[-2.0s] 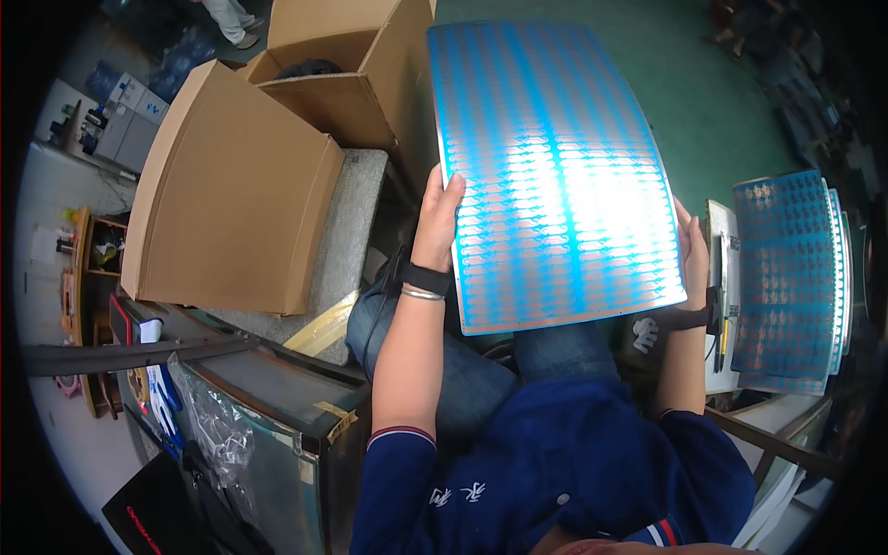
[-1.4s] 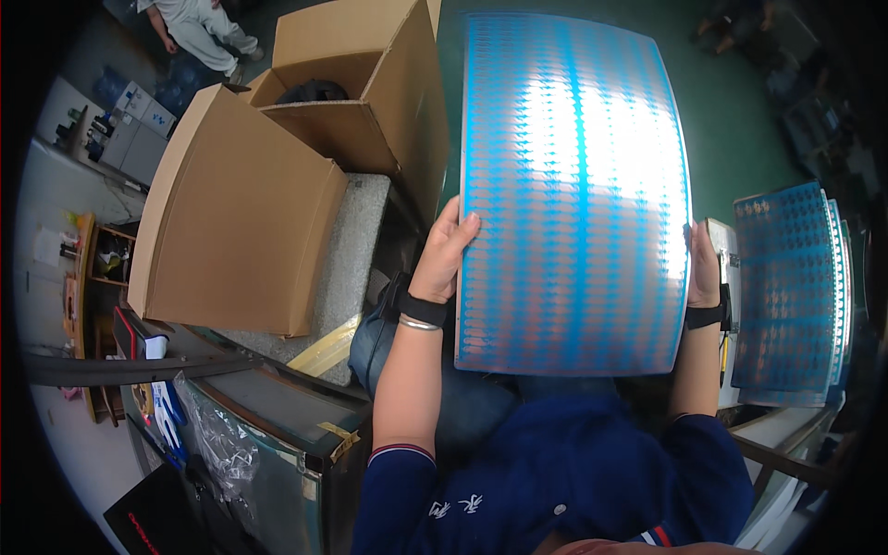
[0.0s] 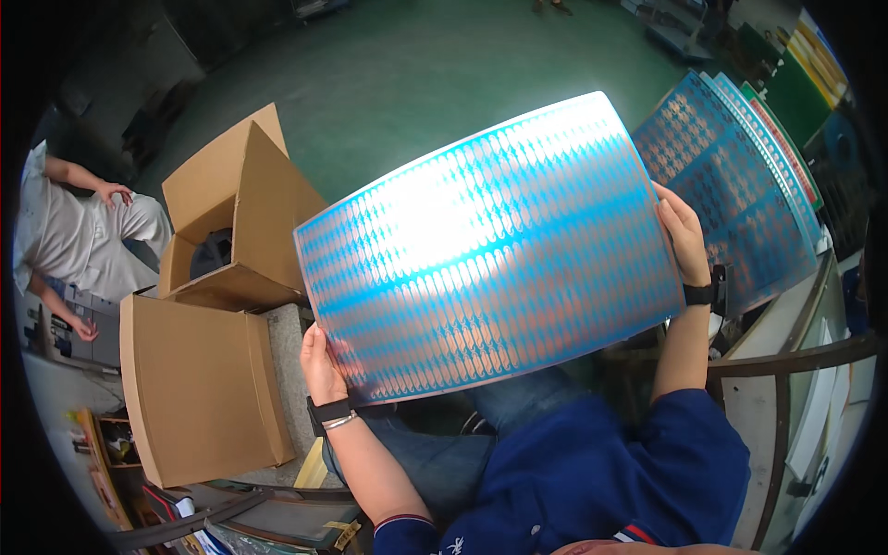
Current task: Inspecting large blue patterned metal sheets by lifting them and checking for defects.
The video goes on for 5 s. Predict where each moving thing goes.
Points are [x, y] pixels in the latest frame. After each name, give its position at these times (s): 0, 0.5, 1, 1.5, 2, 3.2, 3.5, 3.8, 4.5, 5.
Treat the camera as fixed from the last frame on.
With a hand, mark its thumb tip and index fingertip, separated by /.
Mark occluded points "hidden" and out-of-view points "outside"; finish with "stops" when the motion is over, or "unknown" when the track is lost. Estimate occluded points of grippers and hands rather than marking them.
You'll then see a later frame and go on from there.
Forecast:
blue patterned metal sheet: [493, 247] [506, 263] [465, 225] [478, 266] [472, 264] [434, 213] [446, 205] [458, 210] [454, 180] [444, 197]
left hand: [316, 328]/[324, 321] [324, 325]/[332, 319] [298, 331]/[304, 326] [329, 325]/[324, 304] [330, 319]/[337, 299] [308, 333]/[301, 309] [303, 333]/[298, 311] [302, 332]/[302, 312] [370, 324]/[380, 318] [336, 325]/[347, 316]
right hand: [662, 201]/[645, 183] [645, 195]/[623, 191] [664, 197]/[657, 180] [657, 192]/[643, 182] [641, 201]/[627, 195] [618, 215]/[609, 195] [617, 218]/[601, 201] [616, 218]/[599, 201] [534, 206]/[530, 181] [469, 219]/[471, 200]

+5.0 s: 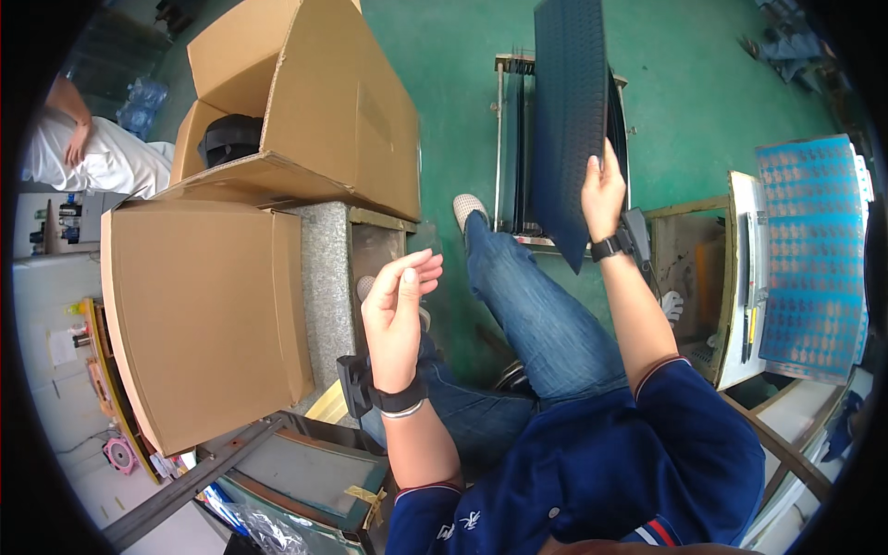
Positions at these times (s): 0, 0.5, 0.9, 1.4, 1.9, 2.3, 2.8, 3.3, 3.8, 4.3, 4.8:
blue patterned metal sheet: [572, 118] [549, 124] hidden hidden hidden hidden hidden hidden hidden hidden hidden
blue patterned metal sheet: hidden hidden hidden hidden [612, 119] [557, 196] [553, 212] [590, 222] [581, 126] [620, 207] [633, 229]
left hand: [411, 269]/[427, 253] [428, 271]/[440, 257] [443, 271]/[455, 258] [459, 272]/[471, 259] [449, 254]/[462, 241] [436, 262]/[440, 238] [422, 268]/[425, 238] [362, 277]/[426, 241] [409, 270]/[417, 237] [352, 260]/[366, 249] [360, 253]/[375, 250]
right hand: [595, 157]/[602, 135] [564, 136]/[570, 109] [525, 185]/[531, 160] [526, 189]/[530, 185] [748, 203]/[732, 189] [713, 229]/[688, 217] [725, 230]/[686, 204] [726, 234]/[702, 191] [755, 206]/[748, 184] [803, 236]/[787, 210] [788, 241]/[771, 212]

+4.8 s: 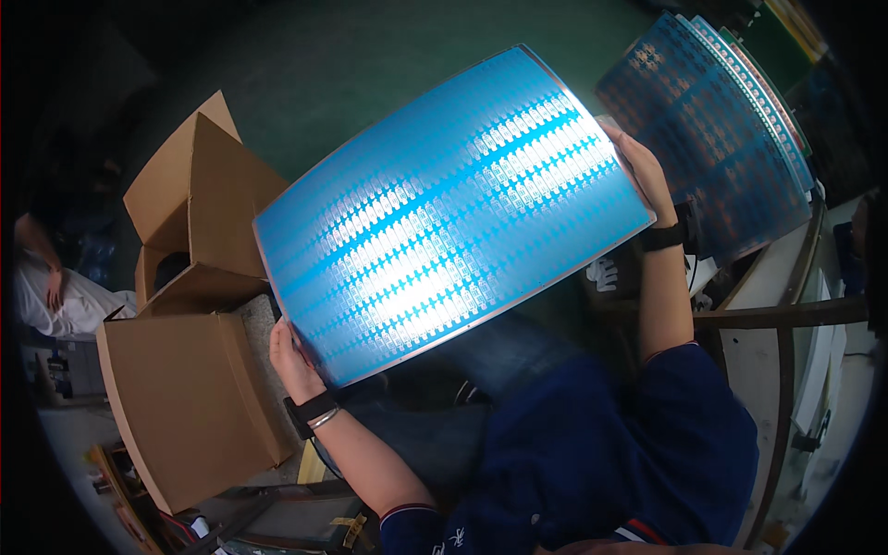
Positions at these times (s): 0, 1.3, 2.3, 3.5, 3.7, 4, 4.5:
blue patterned metal sheet: [451, 215] [426, 247] [377, 205] [413, 214] [417, 223] [409, 222] [440, 221]
left hand: [280, 323]/[290, 318] [272, 331]/[263, 307] [274, 334]/[262, 312] [270, 328]/[274, 321] [268, 327]/[273, 322] [267, 333]/[267, 328] [293, 328]/[280, 311]
right hand: [622, 137]/[594, 127] [621, 128]/[579, 119] [603, 147]/[591, 139] [656, 134]/[627, 113] [641, 138]/[620, 120] [642, 128]/[633, 114] [624, 123]/[612, 111]

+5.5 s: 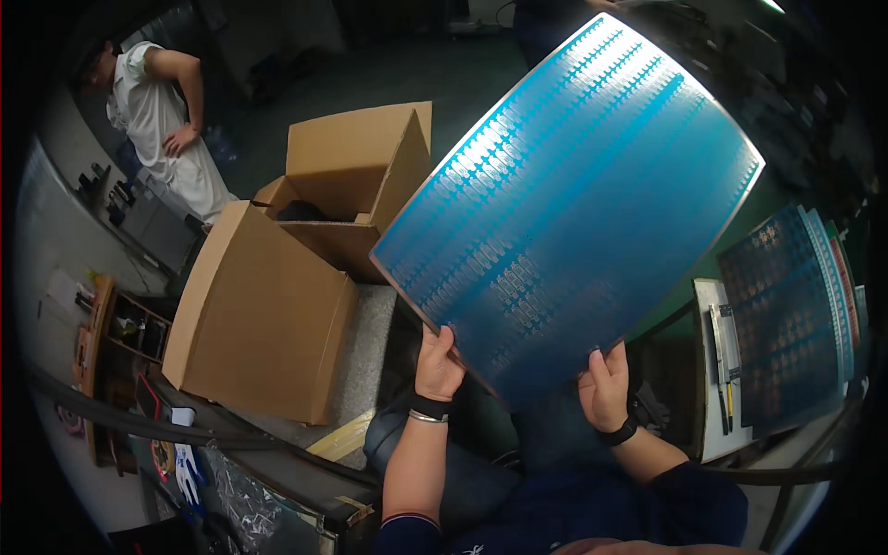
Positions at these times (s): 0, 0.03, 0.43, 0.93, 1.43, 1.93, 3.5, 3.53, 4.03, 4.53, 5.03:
blue patterned metal sheet: [562, 208] [569, 208] [624, 195] [564, 238] [557, 263] [543, 270] hidden hidden hidden hidden hidden
blue patterned metal sheet: hidden hidden hidden hidden hidden hidden [566, 208] [561, 208] [543, 248] [549, 284] [556, 282]
left hand: [445, 326]/[436, 299] [451, 328]/[441, 301] [484, 334]/[487, 328] [462, 327]/[467, 319] [472, 332]/[477, 322] [487, 335]/[492, 325] [495, 343]/[498, 319] [489, 340]/[490, 317] [407, 329]/[414, 312] [402, 332]/[416, 330] [388, 332]/[408, 339]
right hand: [600, 354]/[598, 317] [596, 354]/[598, 319] [684, 264]/[686, 243] [589, 259]/[590, 252] [572, 275]/[575, 260] [547, 286]/[549, 269] [605, 309]/[603, 281] [597, 314]/[594, 285] [722, 276]/[717, 252] [726, 296]/[715, 289] [729, 300]/[718, 285]

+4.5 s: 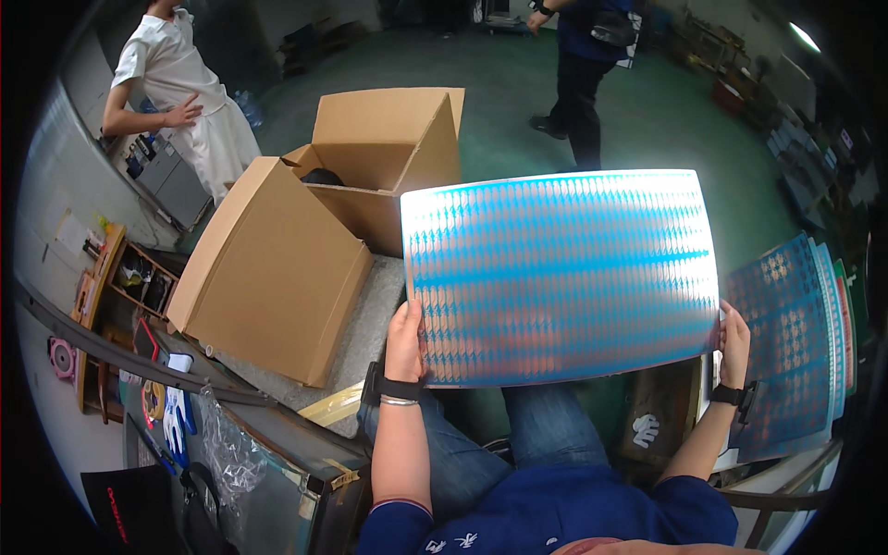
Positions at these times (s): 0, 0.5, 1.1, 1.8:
blue patterned metal sheet: [562, 275] [569, 273] [573, 290] [570, 287]

